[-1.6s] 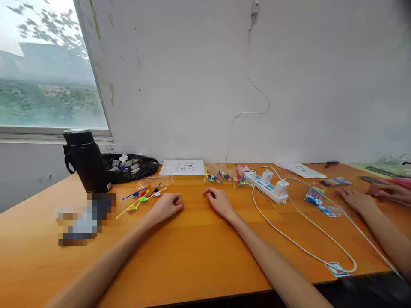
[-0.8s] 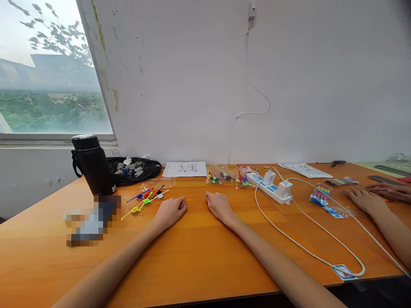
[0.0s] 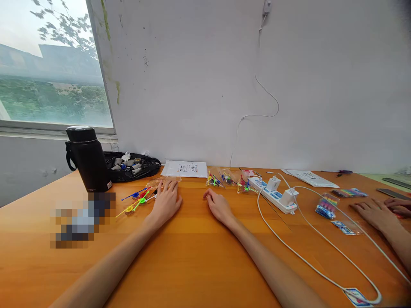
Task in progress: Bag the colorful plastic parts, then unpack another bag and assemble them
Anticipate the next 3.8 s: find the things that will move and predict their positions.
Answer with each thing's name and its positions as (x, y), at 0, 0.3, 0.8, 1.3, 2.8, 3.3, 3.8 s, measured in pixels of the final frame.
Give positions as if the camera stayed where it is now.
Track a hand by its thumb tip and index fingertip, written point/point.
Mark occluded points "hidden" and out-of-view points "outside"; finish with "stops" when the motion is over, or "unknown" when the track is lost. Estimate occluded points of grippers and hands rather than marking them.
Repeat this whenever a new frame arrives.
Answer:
clear plastic bag: (164, 182) (188, 191) (197, 197) (197, 200) (194, 187) stops
left hand: (180, 195)/(181, 185) (197, 215)/(209, 201) (197, 214)/(203, 196) (194, 211)/(197, 184) (190, 196)/(187, 174) (190, 197)/(188, 176) (192, 199)/(191, 177)
right hand: (210, 196)/(205, 199) (210, 189)/(213, 187) (208, 193)/(211, 183) (204, 195)/(205, 187) (173, 197)/(168, 194) (175, 196)/(166, 194) (183, 185)/(185, 191)

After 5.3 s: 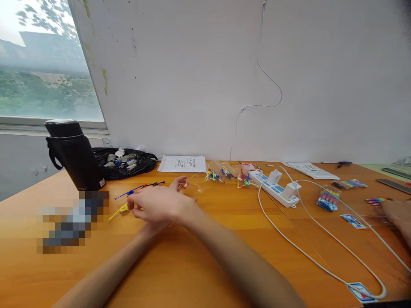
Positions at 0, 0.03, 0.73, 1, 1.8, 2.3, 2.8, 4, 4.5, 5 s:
clear plastic bag: (191, 188) (192, 189) (193, 194) (185, 194) (182, 194) (185, 191) (186, 189) (180, 197) (183, 189) (176, 207)
green plastic stick part: hidden hidden hidden (156, 178) (176, 200) (179, 196) (178, 195) (175, 221) stops
yellow plastic stick part: (123, 208) (123, 208) (123, 208) (123, 208) (123, 208) (123, 208) (116, 218) (181, 192) (181, 192) hidden
red plastic stick part: (139, 192) (139, 192) (139, 192) (139, 192) (139, 192) (139, 192) (139, 192) (139, 192) (130, 196) (150, 169)
right hand: (139, 206)/(136, 207) (137, 209)/(133, 210) (139, 201)/(136, 204) (162, 165)/(158, 168) (190, 170)/(183, 173) (126, 212)/(120, 210) (122, 213)/(121, 218) (185, 157)/(181, 158) (139, 201)/(134, 201) (157, 168)/(150, 173)

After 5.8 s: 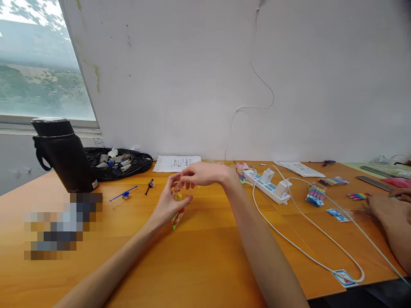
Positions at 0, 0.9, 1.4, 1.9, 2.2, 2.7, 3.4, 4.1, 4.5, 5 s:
clear plastic bag: (179, 204) (183, 195) (183, 191) (182, 190) (182, 190) (183, 195) (185, 190) (181, 192) (183, 192) (184, 195)
green plastic stick part: (175, 222) (181, 199) (179, 197) (179, 197) (179, 198) (179, 200) (179, 200) (179, 200) (179, 212) (181, 214)
red plastic stick part: (178, 214) (187, 196) (185, 195) (185, 195) (185, 196) (185, 197) (185, 198) (183, 198) (185, 199) (185, 201)
black plastic stick part: (150, 185) (150, 185) (148, 183) (146, 181) (183, 159) (184, 185) (184, 191) (182, 192) (181, 193) (182, 196)
blue plastic stick part: (125, 193) (125, 193) (125, 193) (125, 193) (125, 193) (125, 193) (125, 193) (165, 158) (197, 172) (188, 185)
left hand: (191, 195)/(185, 177) (192, 199)/(185, 183) (190, 199)/(185, 184) (189, 196)/(185, 184) (190, 199)/(184, 184) (191, 199)/(185, 184) (192, 201)/(185, 186) (190, 199)/(185, 183) (189, 199)/(184, 184) (193, 201)/(188, 186)
right hand: (185, 184)/(182, 190) (165, 162)/(163, 165) (173, 199)/(161, 201) (146, 184)/(142, 184) (187, 157)/(183, 158) (192, 176)/(184, 177) (130, 198)/(123, 197) (167, 149)/(159, 153) (200, 165)/(193, 165) (194, 178)/(183, 177)

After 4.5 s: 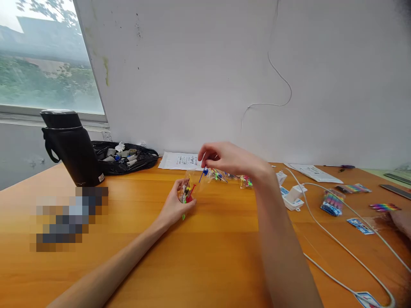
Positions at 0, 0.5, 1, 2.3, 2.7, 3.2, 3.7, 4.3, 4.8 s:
clear plastic bag: (188, 192) (189, 195) (188, 195) (196, 206) (192, 207) (192, 207) (189, 205) stops
green plastic stick part: (184, 212) (186, 214) (185, 215) (201, 219) (197, 217) (197, 217) (194, 220) stops
red plastic stick part: (190, 198) (191, 201) (190, 201) (202, 215) (199, 212) (198, 212) (194, 212) stops
black plastic stick part: (186, 192) (187, 195) (187, 193) (191, 204) (191, 207) (190, 206) (187, 205) stops
blue plastic stick part: (205, 172) (194, 185) (197, 184) (199, 199) (187, 195) (191, 201) (189, 201) stops
left hand: (195, 199)/(189, 183) (199, 202)/(194, 185) (198, 201)/(191, 185) (192, 189)/(192, 181) (197, 194)/(196, 188) (194, 190)/(198, 184) (192, 189)/(191, 188) (190, 186)/(187, 185) (192, 189)/(185, 183)
right hand: (209, 165)/(201, 164) (201, 178)/(190, 176) (208, 176)/(199, 175) (200, 176)/(197, 181) (202, 178)/(203, 175) (201, 189)/(202, 189) (198, 195)/(197, 198) (200, 192)/(201, 196) (200, 190)/(201, 191)

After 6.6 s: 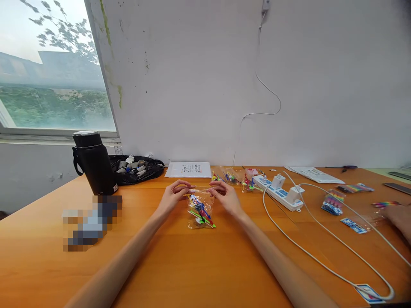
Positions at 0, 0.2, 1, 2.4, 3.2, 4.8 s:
clear plastic bag: (200, 210) (200, 209) (203, 192) (154, 180) (156, 181) (149, 182)
green plastic stick part: (201, 220) (202, 218) (202, 199) (156, 190) (156, 189) hidden
blue plastic stick part: (200, 206) (200, 205) (204, 189) hidden hidden hidden
clear bag of colorful parts: (218, 178) (218, 178) (218, 178) (218, 178) (218, 178) (167, 181)
left hand: (190, 187)/(190, 187) (190, 186)/(189, 187) (200, 198)/(201, 189) (155, 184)/(151, 185) (152, 176)/(153, 181) (187, 190)/(185, 201)
right hand: (211, 189)/(210, 185) (209, 191)/(207, 185) (205, 197)/(205, 186) (205, 197)/(202, 198) (215, 191)/(213, 194) (184, 201)/(176, 184)

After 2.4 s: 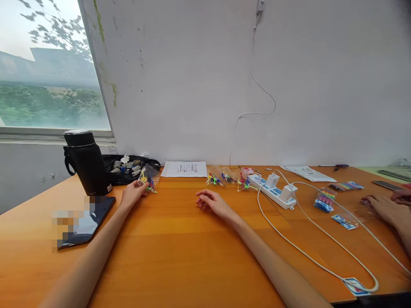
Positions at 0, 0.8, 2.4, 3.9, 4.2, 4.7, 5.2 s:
clear bag of colorful parts: (214, 178) (214, 178) (162, 180) stops
clear bag of colorful parts: (243, 182) (243, 182) (243, 182) (180, 182) stops
clear bag of colorful parts: (227, 177) (227, 177) (227, 177) (227, 177) (227, 177) (223, 174) (219, 180)
left hand: (150, 183)/(146, 184) (147, 175)/(147, 180) (182, 188)/(180, 199) (183, 195)/(185, 193) (184, 196)/(185, 195) (184, 190)/(180, 202) (184, 191)/(182, 204)
right hand: (200, 195)/(197, 196) (210, 189)/(208, 193) (179, 200)/(171, 183) (184, 193)/(182, 178) (190, 183)/(188, 178) (220, 180)/(222, 174) (221, 188)/(222, 179)

